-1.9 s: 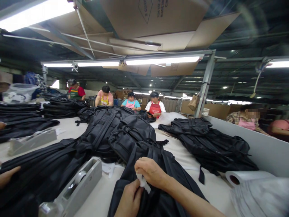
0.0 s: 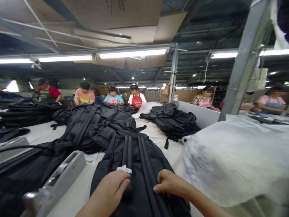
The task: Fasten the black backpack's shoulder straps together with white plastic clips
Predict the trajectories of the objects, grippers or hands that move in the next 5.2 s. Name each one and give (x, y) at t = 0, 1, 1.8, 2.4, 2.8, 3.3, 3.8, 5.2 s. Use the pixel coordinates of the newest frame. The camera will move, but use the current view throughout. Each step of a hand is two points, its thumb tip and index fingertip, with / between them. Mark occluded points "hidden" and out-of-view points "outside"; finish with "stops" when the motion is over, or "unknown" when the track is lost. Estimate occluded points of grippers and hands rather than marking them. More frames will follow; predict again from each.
black backpack shoulder strap: (148, 169) (149, 162) (150, 160) (149, 165) (150, 167) (147, 162) (146, 163) (144, 161)
left hand: (129, 181)/(132, 184) (148, 158)/(144, 155) (150, 156)/(145, 162) (145, 176)/(142, 169) (144, 177)/(149, 175) (147, 168)/(148, 172) (148, 166)/(148, 171) (144, 165)/(148, 168)
right hand: (155, 189)/(160, 186) (168, 179)/(154, 199) (157, 153)/(142, 168) (148, 170)/(145, 176) (146, 175)/(145, 181) (148, 173)/(146, 173) (148, 171)/(153, 180) (164, 164)/(161, 159)

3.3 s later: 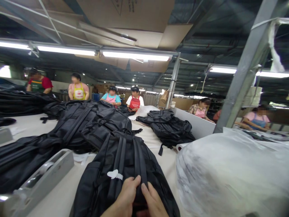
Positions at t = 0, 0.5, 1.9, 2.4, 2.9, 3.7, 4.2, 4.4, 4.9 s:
black backpack shoulder strap: (140, 169) (140, 170) (138, 167) (148, 165) (154, 151) (150, 135) (151, 137) (155, 150) (148, 161)
left hand: (140, 177)/(141, 180) (142, 175)/(141, 179) (137, 172)/(142, 177) (140, 167)/(146, 186) (146, 136)/(144, 141) unknown
right hand: (141, 183)/(139, 182) (141, 180)/(145, 191) (159, 174)/(156, 168) (159, 185)/(146, 169) (157, 171)/(146, 167) (158, 169)/(158, 171) (154, 160)/(148, 163) (158, 143)/(148, 158) (153, 156)/(142, 168)

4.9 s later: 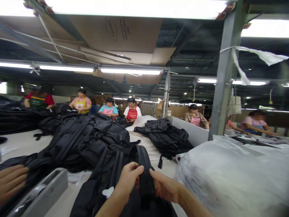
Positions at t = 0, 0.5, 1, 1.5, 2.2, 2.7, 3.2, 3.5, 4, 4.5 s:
black backpack shoulder strap: (146, 175) (142, 175) (142, 171) (139, 182) (140, 183) (140, 186) (141, 190) stops
left hand: (147, 167)/(141, 172) (144, 165)/(140, 169) (140, 171)/(137, 170) (140, 187)/(139, 187) (143, 198)/(137, 202) (142, 207)/(133, 209) outside/(145, 207) outside/(141, 202) outside/(143, 199) (142, 198)/(141, 204)
right hand: (149, 168)/(140, 183) (142, 187)/(136, 184) (141, 190)/(140, 178) outside/(129, 186) (146, 162)/(136, 170) (138, 175)/(141, 164) (137, 176)/(140, 167) (139, 171)/(132, 183) (138, 178)/(136, 173) (136, 179)/(135, 174)

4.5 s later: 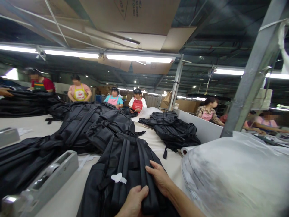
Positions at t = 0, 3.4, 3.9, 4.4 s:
white plastic clip: hidden (169, 167) (179, 171) (176, 187)
right hand: (145, 167)/(143, 162) (167, 166)/(171, 172) (182, 169)/(183, 183) (169, 176)/(167, 195)

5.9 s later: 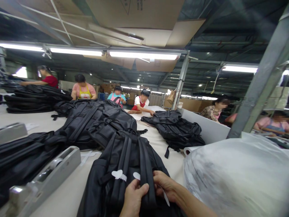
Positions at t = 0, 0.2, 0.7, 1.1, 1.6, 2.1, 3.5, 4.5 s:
white plastic clip: (147, 180) (146, 178) (144, 175) (142, 169) (138, 171) (136, 174) (143, 177) hidden
black backpack shoulder strap: (146, 174) (146, 173) (145, 170) (144, 165) (142, 166) (143, 166) (142, 170) (145, 167)
left hand: (150, 184)/(146, 179) (148, 183)/(146, 177) (147, 182)/(145, 174) (143, 181)/(141, 171) (143, 179)/(140, 170) (136, 171)/(137, 173) (140, 180)/(140, 179) (141, 181)/(142, 172)
right hand: (147, 185)/(148, 180) (150, 183)/(150, 178) (152, 172)/(155, 174) (144, 172)/(147, 177) (138, 172)/(140, 173) (139, 176)/(138, 175) (139, 173)/(137, 174) (135, 170)/(134, 174)

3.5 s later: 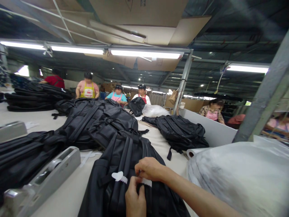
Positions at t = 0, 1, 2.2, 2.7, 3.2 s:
white plastic clip: (145, 181) hidden (148, 185) (144, 187) (144, 187)
black backpack shoulder strap: (145, 175) (147, 172) (152, 182) stops
left hand: (142, 185)/(142, 184) (143, 186)/(144, 176) (140, 183)/(143, 172) outside/(128, 197) outside
right hand: (141, 177)/(139, 179) (137, 174)/(136, 178) (154, 186)/(157, 168) (154, 208)/(156, 174) (155, 203)/(154, 188)

